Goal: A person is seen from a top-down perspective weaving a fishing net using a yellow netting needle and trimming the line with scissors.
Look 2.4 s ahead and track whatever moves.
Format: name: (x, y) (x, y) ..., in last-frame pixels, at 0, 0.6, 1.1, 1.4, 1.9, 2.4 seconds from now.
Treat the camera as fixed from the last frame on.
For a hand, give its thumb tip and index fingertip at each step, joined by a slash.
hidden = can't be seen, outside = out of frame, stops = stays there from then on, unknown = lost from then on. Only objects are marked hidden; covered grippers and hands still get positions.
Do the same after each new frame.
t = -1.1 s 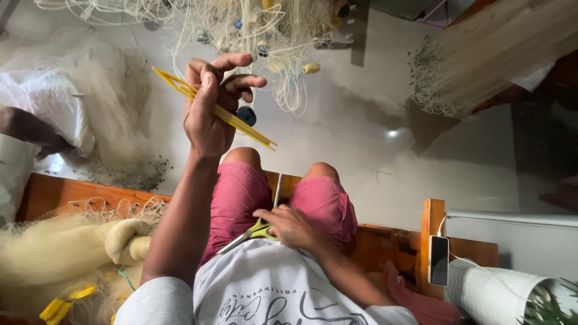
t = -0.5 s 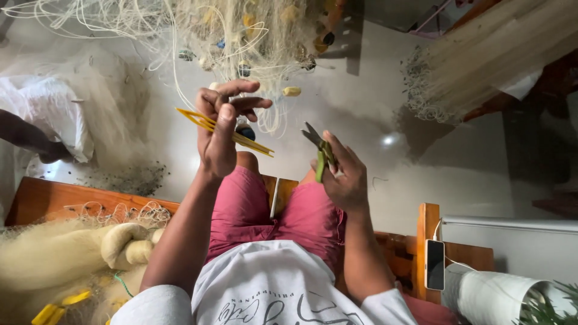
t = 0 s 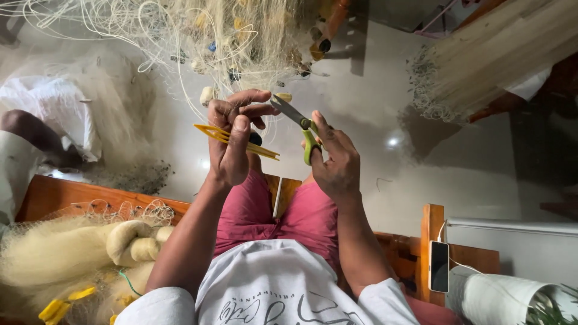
yellow netting needle: (237, 142) (246, 138) (218, 105) (226, 111) (260, 127) (328, 93)
green-handled scissors: (306, 125) (313, 114) (300, 186) (255, 241) stops
dark round net weight: (255, 139) (264, 134) (246, 117) (255, 117) (271, 127) (257, 132)
left hand: (241, 117)/(241, 121) (252, 111)/(253, 116) (212, 67)/(217, 77) (223, 82)/(229, 86) (268, 104)/(263, 98) (250, 102)/(237, 103)
right hand: (305, 141)/(317, 115) (312, 127)/(323, 102) (304, 193)/(305, 190) (274, 245)/(266, 242) (297, 164)/(299, 148) (332, 108)/(314, 89)

